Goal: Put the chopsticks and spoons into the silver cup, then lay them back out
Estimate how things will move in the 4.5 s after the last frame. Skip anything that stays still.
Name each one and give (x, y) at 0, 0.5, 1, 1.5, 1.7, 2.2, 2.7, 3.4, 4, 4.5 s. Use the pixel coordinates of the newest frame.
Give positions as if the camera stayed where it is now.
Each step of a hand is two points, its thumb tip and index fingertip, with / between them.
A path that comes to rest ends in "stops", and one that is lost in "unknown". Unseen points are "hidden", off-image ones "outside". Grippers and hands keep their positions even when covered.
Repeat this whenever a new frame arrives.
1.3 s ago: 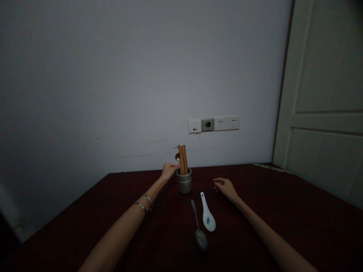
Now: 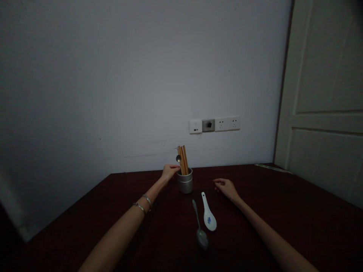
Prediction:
large metal spoon: (200, 228) (200, 228) (200, 228) (200, 228) (201, 228) (200, 227) (196, 228) (191, 206) (190, 171) (190, 176)
left hand: (180, 168)/(180, 168) (172, 170)/(173, 172) (168, 182)/(170, 183) stops
right hand: (216, 184)/(213, 182) (216, 184)/(213, 182) (216, 182)/(214, 181) (200, 209)/(194, 208) (202, 214)/(194, 214) (201, 217)/(194, 218) (199, 217)/(194, 219) (198, 199)/(193, 198) (190, 184)/(194, 182) (187, 182)/(191, 182)

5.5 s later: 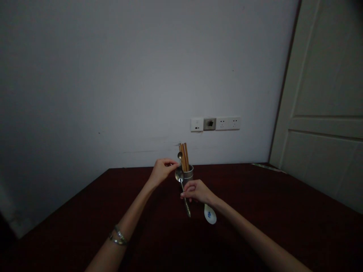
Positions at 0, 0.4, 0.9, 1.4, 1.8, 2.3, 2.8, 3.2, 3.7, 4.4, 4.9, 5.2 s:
large metal spoon: (183, 188) (183, 188) (182, 159) (178, 153) (180, 159) stops
left hand: (179, 165)/(179, 165) (178, 168)/(179, 169) (175, 143)/(174, 144) (175, 139)/(174, 140) (177, 150)/(177, 150) (179, 156)/(180, 157) (178, 157)/(179, 158) (177, 157)/(175, 156) (186, 178)/(175, 165) (188, 177)/(179, 162) (187, 180)/(178, 165) (180, 183)/(173, 169)
right hand: (181, 196)/(185, 194) (181, 196)/(185, 194) (213, 166)/(211, 169) (226, 174)/(225, 179) (225, 175)/(224, 180) (225, 176)/(224, 181) (224, 176)/(223, 181) (224, 177)/(223, 181) (224, 178)/(223, 182) (224, 178)/(223, 181) (220, 179)/(218, 180) (204, 183)/(203, 181)

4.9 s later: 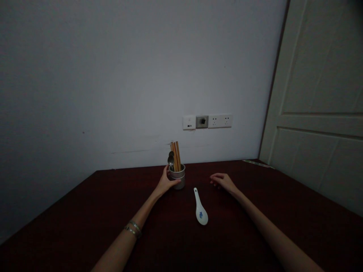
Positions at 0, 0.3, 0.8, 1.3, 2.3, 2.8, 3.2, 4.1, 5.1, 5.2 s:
white ceramic spoon: (200, 209) (200, 209) (200, 209) (200, 209) (193, 182) (183, 173) (174, 178) (170, 174) (171, 162) (171, 164)
left hand: (179, 180)/(169, 165) (172, 183)/(165, 169) (168, 184)/(165, 172) (168, 183)/(165, 172) (190, 192)/(185, 199) (176, 174)/(176, 180) (171, 165)/(171, 169) (170, 161)/(169, 162) (169, 153)/(168, 154) (170, 156)/(169, 157)
right hand: (212, 178)/(210, 179) (196, 182)/(195, 181) (195, 189)/(193, 187) (195, 190)/(192, 189) (198, 162)/(196, 161) (197, 165)/(197, 162) (178, 191)/(177, 188) (183, 187)/(182, 184) (207, 176)/(207, 176) (207, 175)/(207, 176)

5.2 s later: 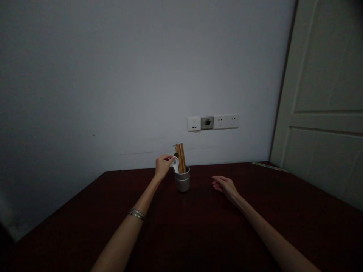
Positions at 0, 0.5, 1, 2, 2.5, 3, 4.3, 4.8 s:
left hand: (174, 158)/(174, 158) (178, 165)/(177, 166) (178, 167)/(177, 167) (158, 177)/(159, 176) (158, 180)/(159, 180) (157, 183)/(159, 180) (174, 180)/(167, 169) (187, 178)/(179, 168)
right hand: (214, 178)/(213, 178) (213, 178)/(213, 178) (213, 179)/(212, 179) (214, 180)/(212, 180) (213, 180)/(211, 181) (210, 185)/(208, 186) stops

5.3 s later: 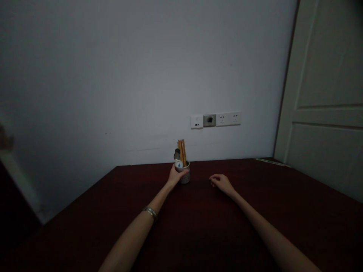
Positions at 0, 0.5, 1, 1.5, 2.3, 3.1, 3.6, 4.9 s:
silver cup: (184, 175) (148, 177) (125, 186) (124, 187) (123, 188) (120, 189) stops
white ceramic spoon: (179, 165) (179, 165) (179, 165) (179, 165) (179, 165) (179, 165) (179, 165) (114, 179)
left hand: (187, 171)/(182, 164) (150, 172)/(145, 167) (128, 182)/(120, 176) (128, 183)/(119, 177) (127, 184)/(118, 178) unknown
right hand: (212, 179)/(209, 180) (211, 180)/(210, 181) (212, 181)/(211, 181) (212, 181)/(211, 182) (212, 181)/(211, 182) (212, 182)/(211, 182) (200, 179)/(199, 182) (117, 177)/(115, 176)

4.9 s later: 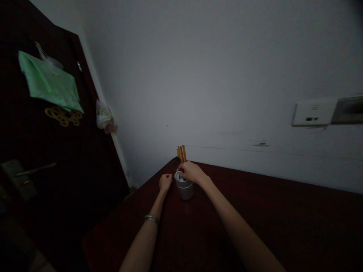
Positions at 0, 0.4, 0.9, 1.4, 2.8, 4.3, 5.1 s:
large metal spoon: (178, 163) (178, 163) (178, 163) hidden (179, 163) (180, 162) (187, 153)
white ceramic spoon: (179, 176) (179, 176) (180, 172) (191, 154) (212, 169) (214, 173) (213, 177)
left hand: (171, 175)/(173, 179) (167, 170)/(171, 173) (160, 156)/(167, 159) (192, 155)/(192, 156) (175, 162)/(174, 160) (177, 161)/(175, 167) (174, 143)/(177, 148)
right hand: (181, 174)/(179, 172) (180, 174)/(179, 173) (181, 165)/(180, 165) (193, 141)/(191, 141) (213, 170)/(213, 174) (218, 175)/(220, 179) (186, 161)/(182, 156)

